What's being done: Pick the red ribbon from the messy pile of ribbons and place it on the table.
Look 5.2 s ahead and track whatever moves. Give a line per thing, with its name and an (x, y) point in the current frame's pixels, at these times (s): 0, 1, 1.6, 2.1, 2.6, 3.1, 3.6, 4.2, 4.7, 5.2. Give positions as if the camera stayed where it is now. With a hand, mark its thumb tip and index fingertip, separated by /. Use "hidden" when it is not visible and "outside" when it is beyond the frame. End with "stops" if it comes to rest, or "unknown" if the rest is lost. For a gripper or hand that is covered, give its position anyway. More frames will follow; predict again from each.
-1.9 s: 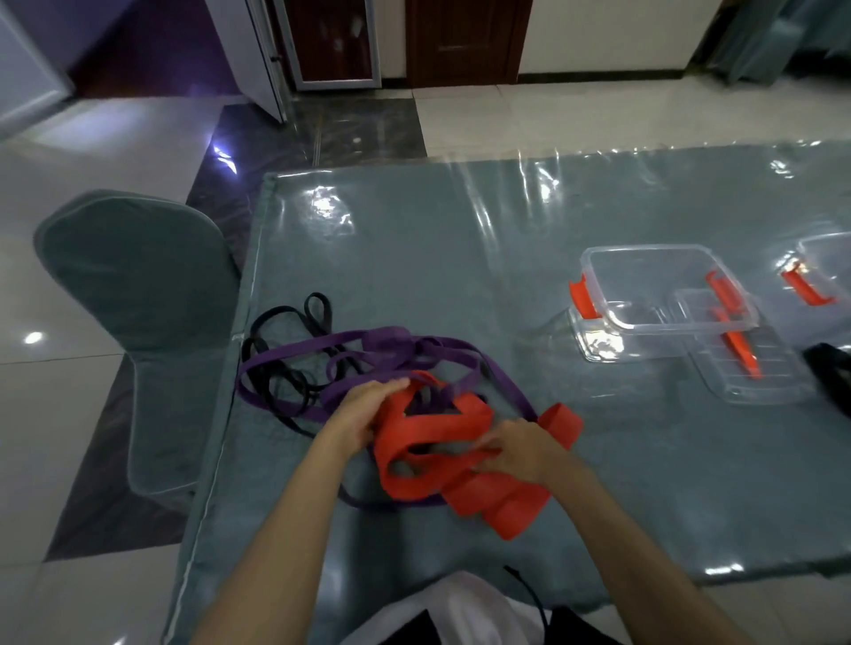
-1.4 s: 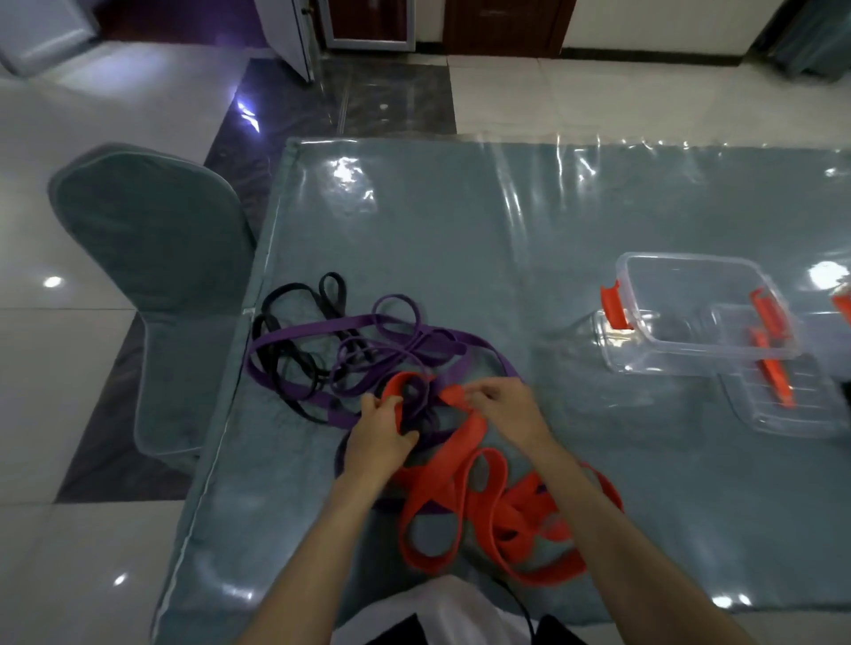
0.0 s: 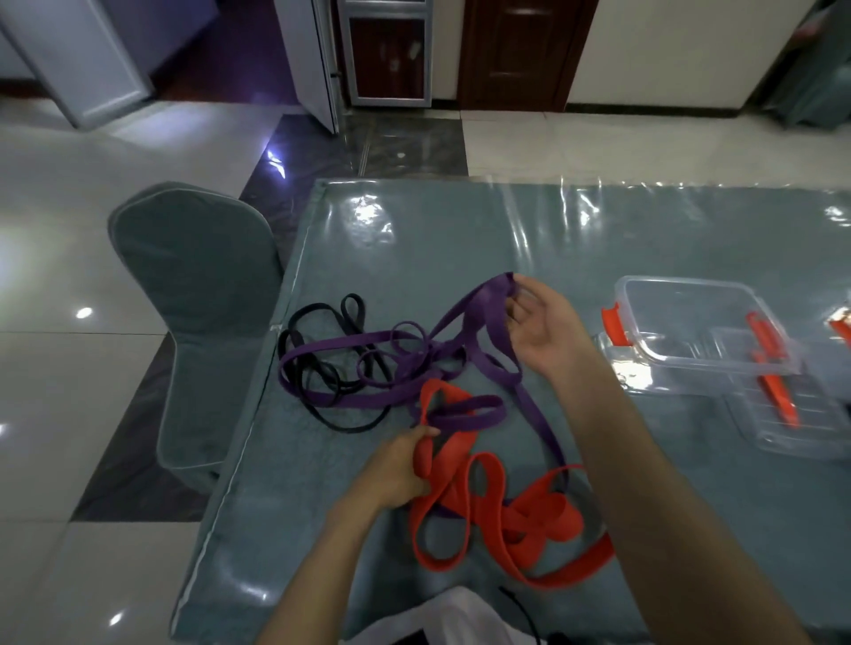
red ribbon: (492, 499) (491, 496) (515, 504) (510, 490) (521, 499) (530, 506) (566, 508) outside outside outside
left hand: (427, 487)/(436, 430) (425, 407)/(412, 437) (490, 482)/(508, 476) (482, 463)/(464, 435) (482, 479)/(457, 457) (517, 560)/(501, 465) (501, 544)/(533, 489) outside outside outside
right hand: (507, 279)/(499, 283) (530, 462)/(539, 440) (528, 477)/(527, 465) (535, 453)/(541, 470) (560, 477)/(587, 488) (558, 491)/(565, 495) (586, 463)/(588, 468) outside outside outside

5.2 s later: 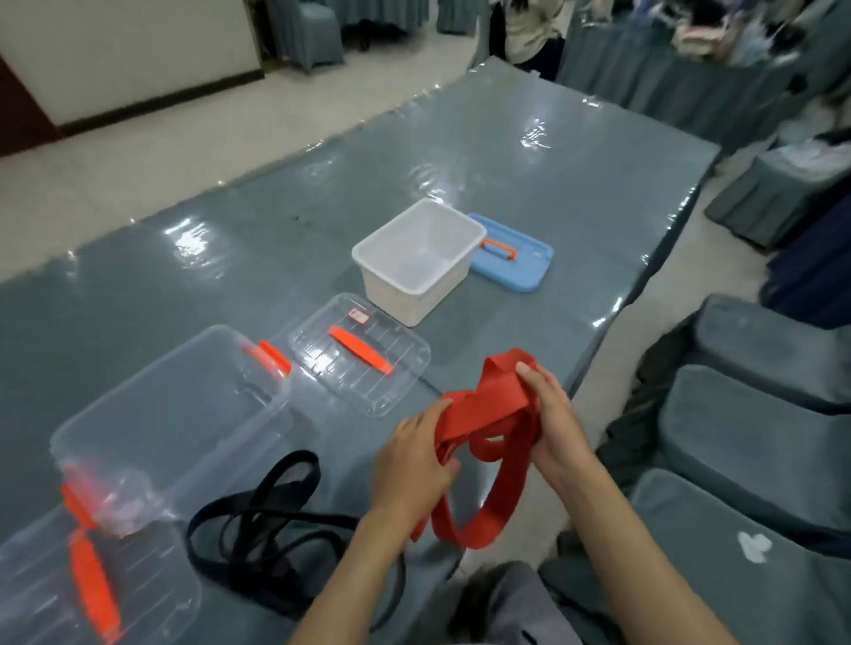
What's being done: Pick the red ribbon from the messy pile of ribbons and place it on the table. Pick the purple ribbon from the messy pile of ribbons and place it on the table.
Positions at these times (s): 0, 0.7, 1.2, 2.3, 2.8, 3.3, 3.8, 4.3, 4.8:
red ribbon: (488, 428) (498, 324) (501, 318) hidden hidden hidden hidden hidden hidden
left hand: (448, 461)/(448, 398) (493, 348)/(456, 329) (491, 347)/(456, 326) outside outside unknown
right hand: (514, 366)/(515, 363) (516, 302)/(512, 303) (510, 290)/(499, 283) outside outside outside outside outside outside

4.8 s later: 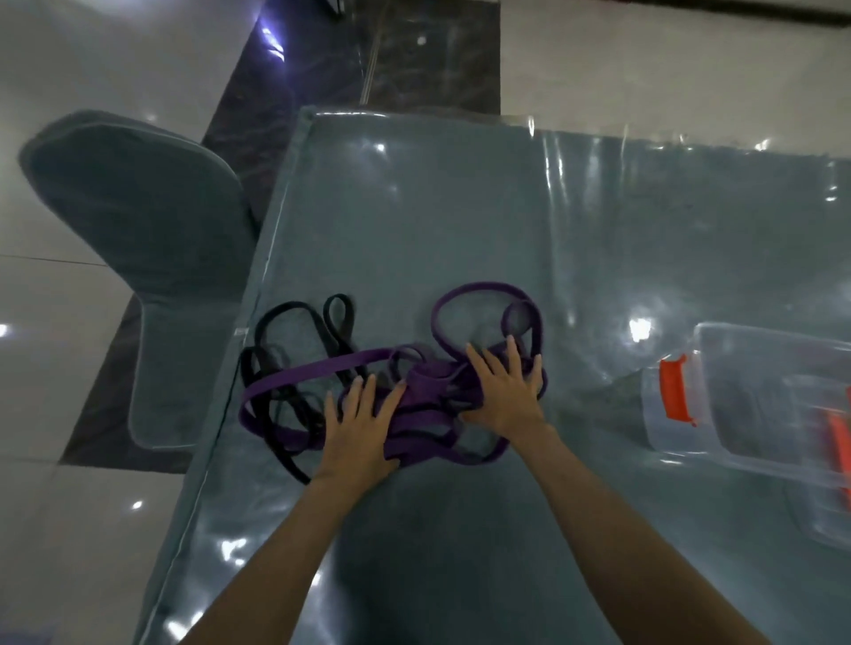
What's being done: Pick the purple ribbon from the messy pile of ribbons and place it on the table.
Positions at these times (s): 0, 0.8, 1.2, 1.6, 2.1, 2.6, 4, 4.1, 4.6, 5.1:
purple ribbon: (428, 388) (424, 419) (418, 402) (435, 410) (445, 494) (488, 592) (749, 595) (747, 598) (743, 588) (743, 588)
left hand: (402, 461)/(395, 383) (379, 431)/(372, 383) (371, 410)/(349, 367) (393, 449)/(374, 418) (404, 538)/(392, 521) (459, 593)/(428, 552) (773, 630)/(709, 549) (758, 618)/(716, 548) (603, 611)/(588, 561) (373, 477)/(340, 436)
right hand: (456, 415)/(472, 343) (505, 451)/(517, 442) (478, 439)/(482, 370) (472, 405)/(473, 374) (491, 508)/(501, 500) (543, 608)/(544, 607) (838, 631)/(846, 595) (841, 625)/(838, 594) (720, 587)/(701, 568) (520, 537)/(511, 519)

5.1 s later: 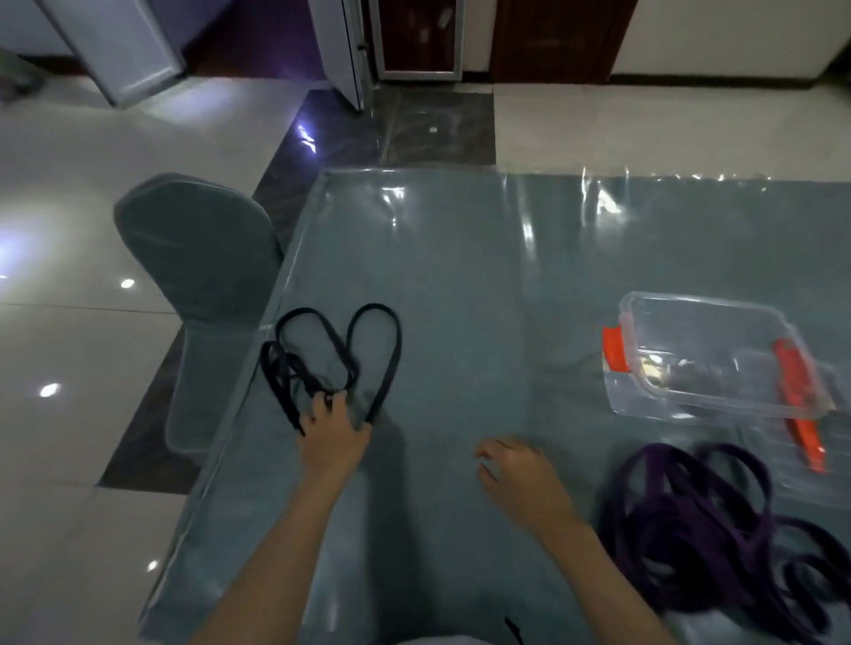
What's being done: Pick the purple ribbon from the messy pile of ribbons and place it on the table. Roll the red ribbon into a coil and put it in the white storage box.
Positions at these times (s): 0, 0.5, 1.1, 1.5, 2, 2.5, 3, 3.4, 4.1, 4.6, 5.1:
thin black ribbon: (326, 366) (326, 362) (333, 370) (518, 483) outside outside outside outside outside stops
left hand: (366, 424)/(341, 393) (354, 433)/(339, 389) (339, 422)/(334, 415) (519, 512)/(505, 499) outside outside outside outside outside outside outside
right hand: (484, 459)/(478, 450) (428, 452)/(422, 443) (469, 472)/(464, 460) (502, 561)/(569, 474) outside outside outside outside outside outside outside

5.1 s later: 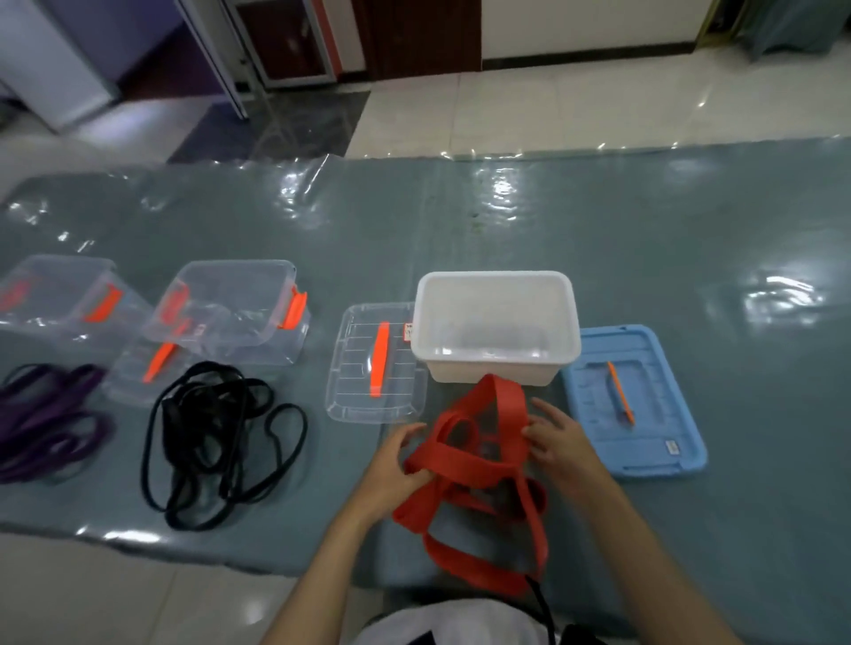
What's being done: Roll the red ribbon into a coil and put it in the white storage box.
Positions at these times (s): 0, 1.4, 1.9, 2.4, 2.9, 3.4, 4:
red ribbon: (475, 472) (448, 459) (441, 466) (426, 475) (439, 464) (437, 467) (428, 453)
left hand: (433, 475)/(426, 431) (406, 368)/(409, 353) (433, 386)/(440, 359) (443, 427)/(436, 376) (449, 408)/(430, 363) (431, 420)/(429, 370) (438, 398)/(428, 366)
right hand: (523, 441)/(525, 408) (463, 357)/(450, 361) (447, 374)/(449, 362) (427, 388)/(442, 373) (457, 371)/(464, 352) (454, 385)/(463, 381) (446, 367)/(459, 357)

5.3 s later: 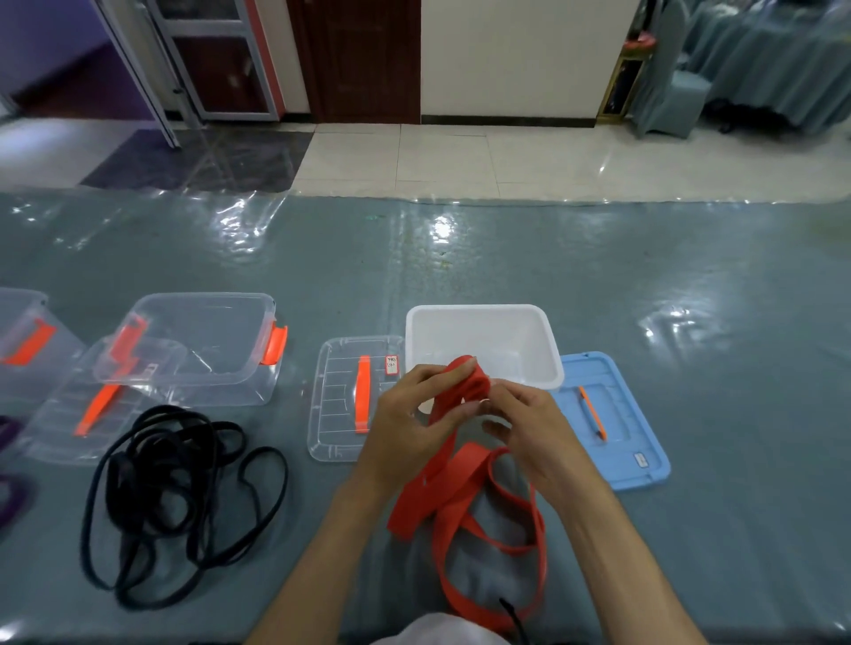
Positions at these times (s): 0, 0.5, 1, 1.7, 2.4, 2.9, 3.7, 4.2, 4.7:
red ribbon: (459, 472) (458, 438) (466, 416) (419, 446) (362, 490) (347, 498) (474, 426) (525, 381) (520, 399)
left hand: (473, 401)/(466, 356) (464, 343)/(451, 294) (470, 316)/(451, 275) (435, 337)/(414, 312) (369, 417)/(351, 375) (341, 418)/(346, 398) (507, 365)/(478, 311) (539, 300)/(505, 250) (532, 327)/(498, 283)
right hand: (480, 386)/(463, 388) (473, 340)/(478, 308) (481, 307)/(492, 270) (445, 348)/(459, 357) (372, 401)/(392, 391) (353, 419)/(366, 419) (518, 342)/(533, 324) (562, 300)/(569, 279) (557, 329)/(562, 322)

